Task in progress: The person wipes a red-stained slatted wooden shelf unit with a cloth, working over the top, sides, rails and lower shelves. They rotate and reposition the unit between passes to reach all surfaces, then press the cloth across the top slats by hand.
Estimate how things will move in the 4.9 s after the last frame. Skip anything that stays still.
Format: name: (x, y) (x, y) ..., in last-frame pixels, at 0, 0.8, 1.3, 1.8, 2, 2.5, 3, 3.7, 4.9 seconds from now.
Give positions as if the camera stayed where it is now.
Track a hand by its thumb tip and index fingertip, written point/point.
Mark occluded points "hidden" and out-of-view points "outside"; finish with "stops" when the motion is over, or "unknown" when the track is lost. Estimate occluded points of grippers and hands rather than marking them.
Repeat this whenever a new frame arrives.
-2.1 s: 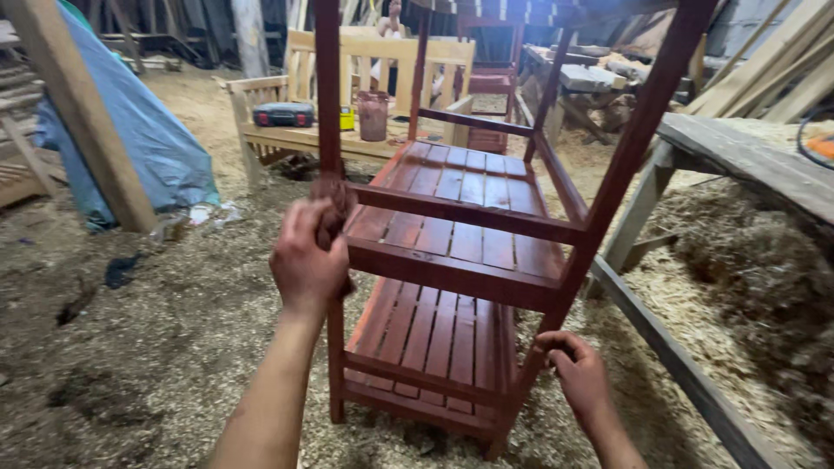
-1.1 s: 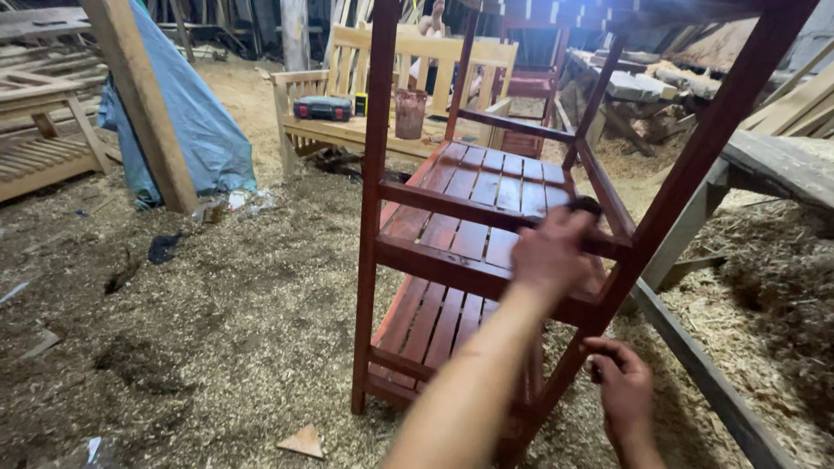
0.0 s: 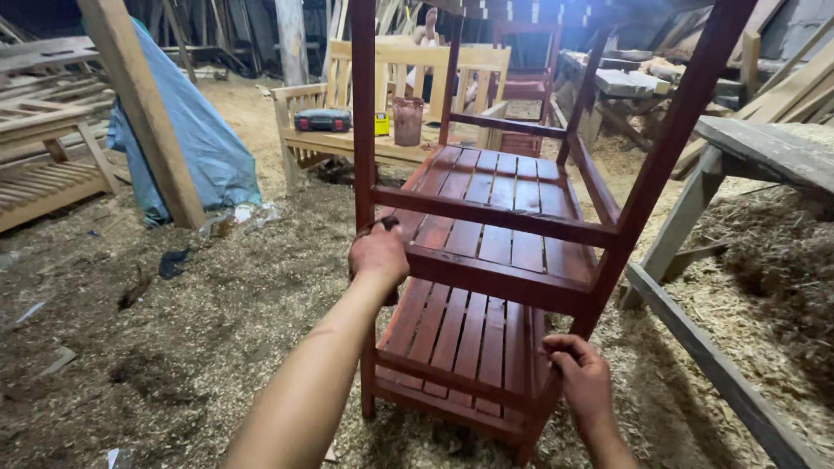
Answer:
reddish-brown cloth: (375, 248) (358, 245) (553, 271) (618, 309) (634, 316) (646, 239) (748, 85) (573, 199) (358, 92)
left hand: (397, 249)/(394, 235) (396, 241)/(380, 235) (564, 254)/(561, 244) (630, 287)/(624, 264) (637, 289)/(612, 256) (652, 225)/(630, 190) (775, 25)/(748, 7) (581, 193)/(589, 176) (395, 106)/(386, 100)
right hand: (554, 351)/(545, 338) (525, 351)/(527, 314) (625, 366)/(624, 338) (675, 377)/(673, 352) (681, 370)/(678, 345) (696, 339)/(688, 312) (789, 318)/(773, 288) (701, 249)/(693, 225) (594, 177)/(584, 158)

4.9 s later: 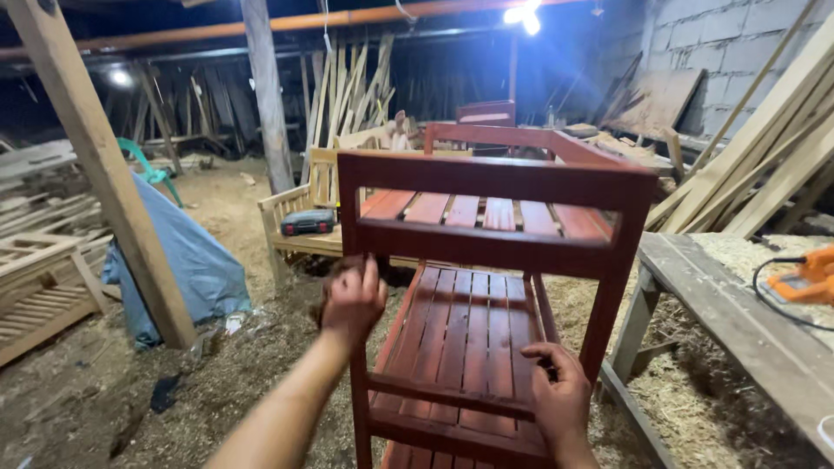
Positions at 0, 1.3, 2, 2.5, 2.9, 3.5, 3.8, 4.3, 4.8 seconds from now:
reddish-brown cloth: (341, 284) (373, 264) (535, 283) (441, 308) (429, 300) (685, 401) (674, 351) (706, 278) (594, 289)
left hand: (374, 292)/(365, 286) (390, 277)/(396, 268) (573, 317)/(558, 275) (451, 334)/(424, 298) (434, 291)/(396, 285) (671, 437)/(676, 402) (686, 350)/(651, 309) (722, 273)/(690, 233) (648, 186)/(646, 173)
right hand: (539, 369)/(529, 351) (568, 368)/(552, 347) (622, 383)/(605, 367) (660, 380)/(645, 363) (693, 369)/(675, 355) (732, 370)/(718, 354) (701, 340)/(688, 330) (715, 279)/(669, 279) (617, 290)/(598, 291)

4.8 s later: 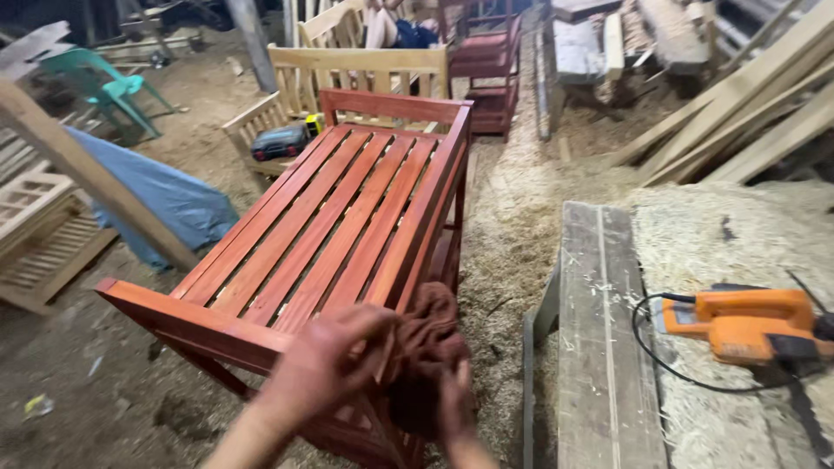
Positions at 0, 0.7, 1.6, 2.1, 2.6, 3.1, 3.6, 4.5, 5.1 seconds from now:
reddish-brown cloth: (425, 349) (421, 218) (464, 147) (418, 197) (344, 310) (335, 380) (415, 437) (389, 265) (420, 195)
left hand: (387, 348)/(398, 321) (352, 283)/(358, 265) (417, 233)/(425, 225) (382, 213)/(379, 208) (343, 235)/(347, 222) (269, 280)/(278, 270) (243, 339)/(254, 316) (370, 255)/(371, 252) (404, 202)/(414, 197)
right hand: (441, 357)/(437, 344) (418, 216)/(437, 196) (462, 128)/(479, 120) (422, 201)/(420, 191) (344, 340)/(348, 293) (338, 422)/(342, 374) (432, 426)/(423, 390) (379, 266)/(393, 244) (418, 190)/(423, 172)

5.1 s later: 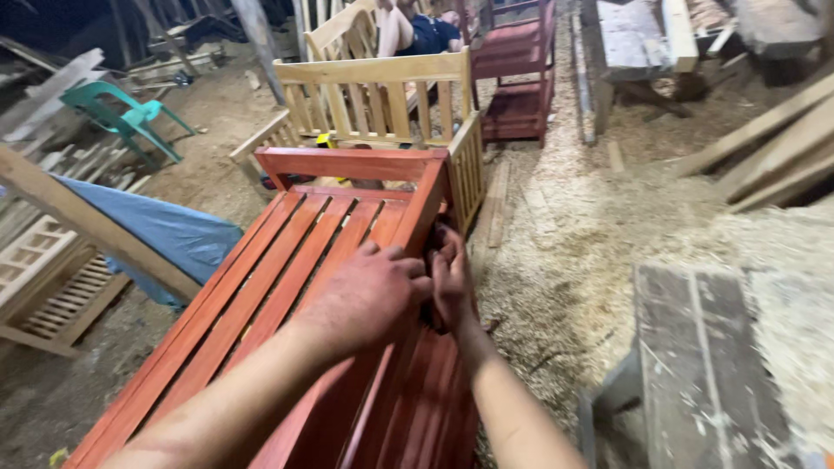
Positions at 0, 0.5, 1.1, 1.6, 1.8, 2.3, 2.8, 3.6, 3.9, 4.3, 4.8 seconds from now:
reddish-brown cloth: (437, 261) (441, 232) (393, 388) outside outside outside outside outside outside outside outside
left hand: (407, 310)/(422, 297) (415, 342)/(423, 324) (341, 451)/(364, 418) outside outside outside outside outside outside outside outside
right hand: (433, 255)/(440, 230) (445, 246)/(452, 227) (388, 398)/(395, 365) outside outside outside outside outside outside outside outside

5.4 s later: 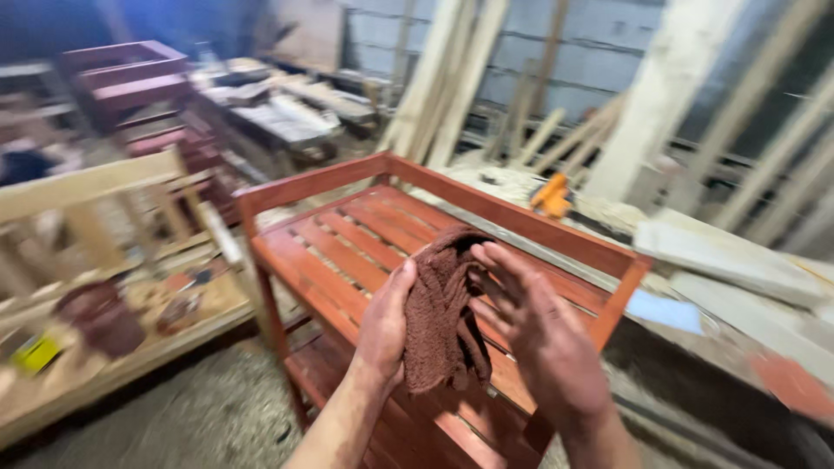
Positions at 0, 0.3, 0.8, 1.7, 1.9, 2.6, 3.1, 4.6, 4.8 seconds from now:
reddish-brown cloth: (440, 310) (450, 324) (428, 363) outside outside (313, 398) (331, 362) (320, 355) (325, 372)
left hand: (406, 266)/(438, 253) (405, 273)/(457, 277) (396, 339)/(431, 324) outside (342, 430)/(362, 445) (311, 327)/(320, 342) (290, 257)/(300, 255) (322, 243)/(322, 240) (336, 248)/(335, 243)
right hand: (535, 279)/(489, 250) (676, 336)/(626, 303) outside outside outside/(434, 448) (367, 401)/(378, 404) (448, 404)/(450, 383) (369, 388)/(347, 351) (360, 406)/(343, 350)

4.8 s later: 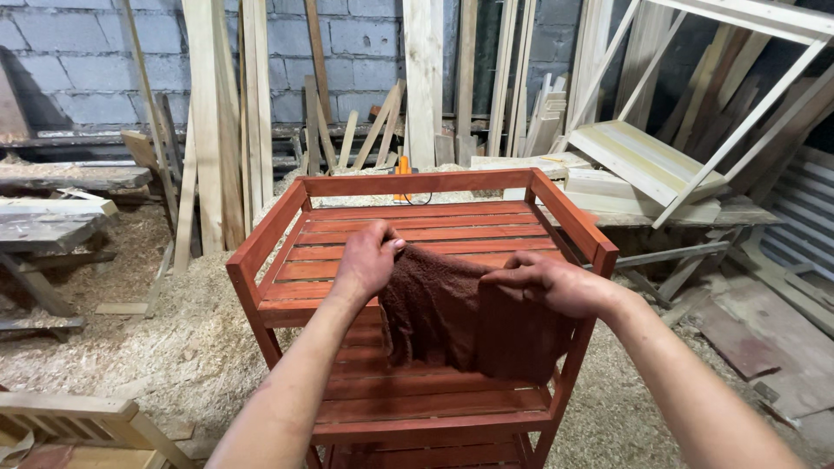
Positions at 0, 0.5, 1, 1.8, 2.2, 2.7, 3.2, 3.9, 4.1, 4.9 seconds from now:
reddish-brown cloth: (472, 313) (461, 323) (456, 340) (479, 334) (471, 334) (465, 352) (470, 334) (435, 346) (432, 340) (448, 391)
left hand: (399, 241)/(392, 240) (410, 249)/(404, 249) (413, 263)/(406, 263) (450, 308)/(443, 294) (453, 291)/(449, 294) (458, 307)/(445, 302) (459, 285)/(442, 282) (420, 281)/(421, 291) (389, 287)/(396, 295) (376, 355)/(434, 355)
right hand: (528, 295)/(486, 281) (536, 318)/(502, 298) (509, 320)/(507, 307) (503, 313)/(510, 300) (499, 308)/(502, 296) (498, 325)/(507, 309) (495, 324)/(504, 302) (467, 332)/(444, 319) (455, 301)/(437, 298) (461, 345)/(467, 311)

